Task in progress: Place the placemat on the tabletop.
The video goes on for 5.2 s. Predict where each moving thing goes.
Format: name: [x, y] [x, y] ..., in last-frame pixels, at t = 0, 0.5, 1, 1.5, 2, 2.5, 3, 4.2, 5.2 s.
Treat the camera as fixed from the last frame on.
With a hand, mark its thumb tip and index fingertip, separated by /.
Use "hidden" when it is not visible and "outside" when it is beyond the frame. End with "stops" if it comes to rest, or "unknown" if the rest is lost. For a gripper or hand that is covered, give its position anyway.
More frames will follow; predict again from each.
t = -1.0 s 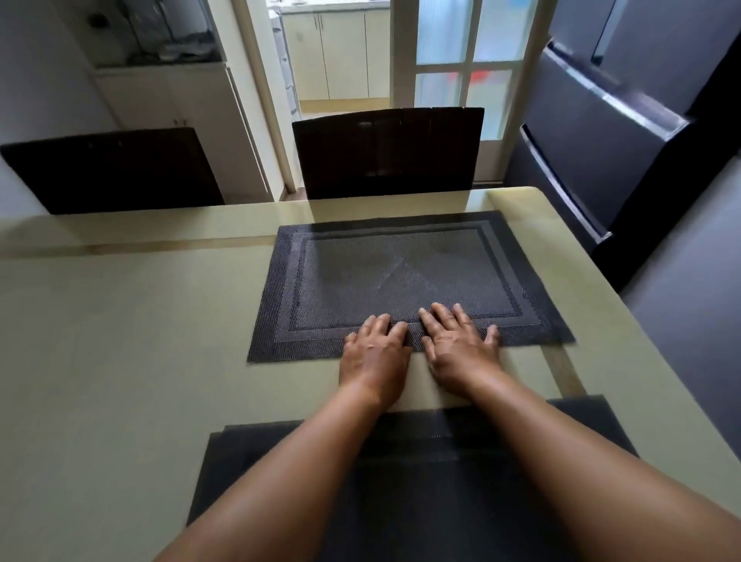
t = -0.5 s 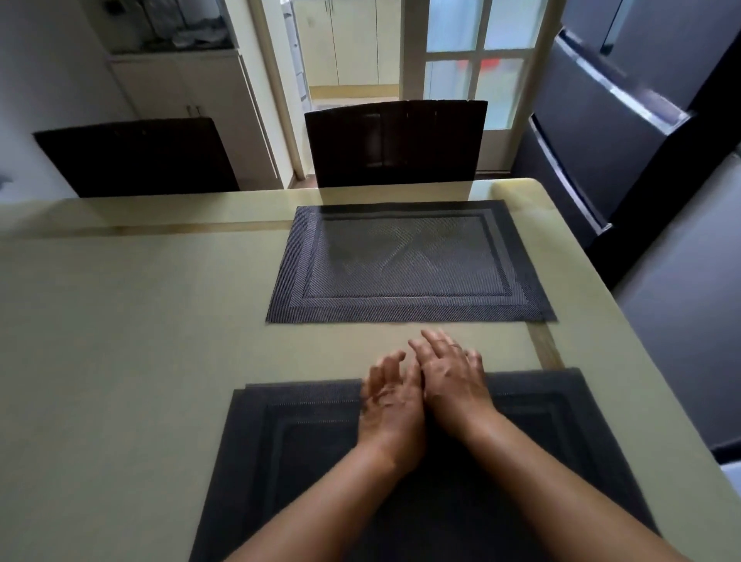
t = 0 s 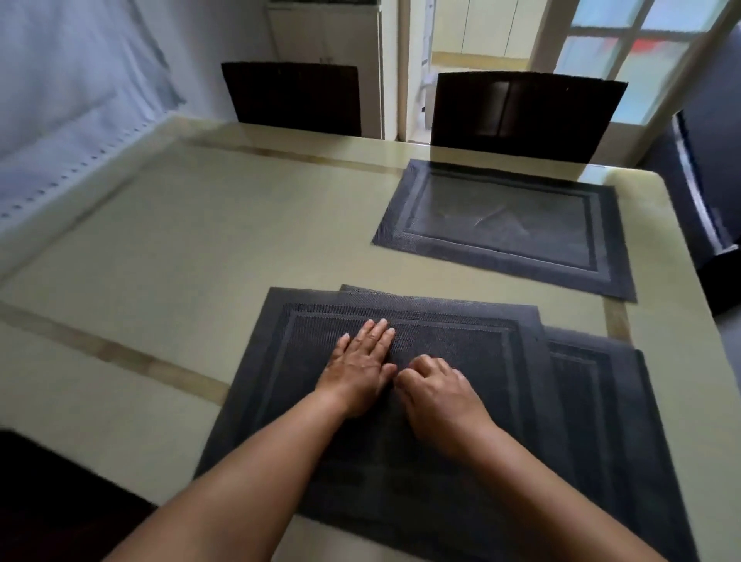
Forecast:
dark gray woven placemat with curled corner: [394, 400] [252, 312] [213, 246] [228, 196] [243, 179] stops
dark gray woven placemat: [585, 435] [585, 435] [585, 435] [585, 435] [585, 435] [585, 435] [403, 413] [98, 353] [36, 324]
left hand: [392, 359]/[392, 322] [230, 332]/[236, 301] [197, 279]/[196, 254] [211, 236]/[222, 219] [223, 212]/[238, 197] [232, 241]/[244, 222] [344, 365]/[356, 323] [126, 373]/[138, 332] [103, 354]/[120, 317]
right hand: [399, 390]/[397, 382] [242, 346]/[243, 309] [203, 303]/[213, 279] [222, 244]/[232, 219] [237, 220]/[248, 199] [234, 239]/[239, 218] [347, 354]/[354, 322] [152, 383]/[145, 343] [103, 359]/[117, 331]

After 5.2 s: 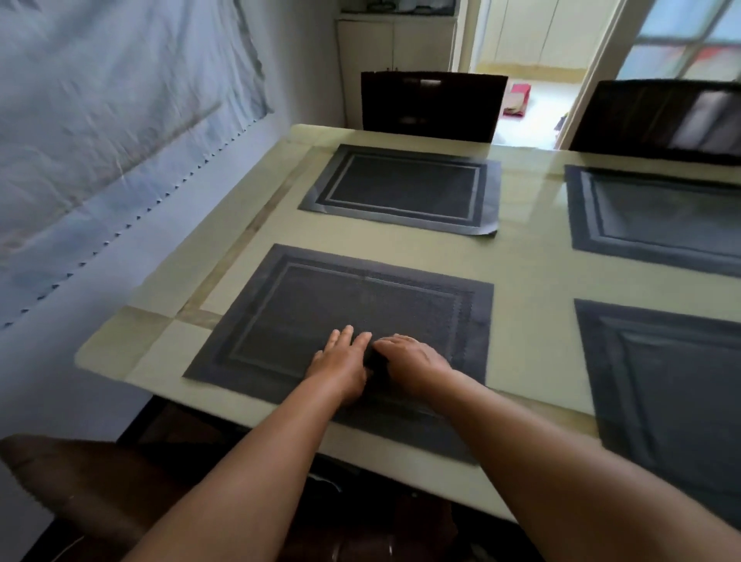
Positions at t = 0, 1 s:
dark gray woven placemat: [353, 334] [475, 366]
dark gray woven placemat: [689, 406] outside
left hand: [369, 363]/[367, 326] outside/[730, 417]
right hand: [376, 369]/[369, 339] outside

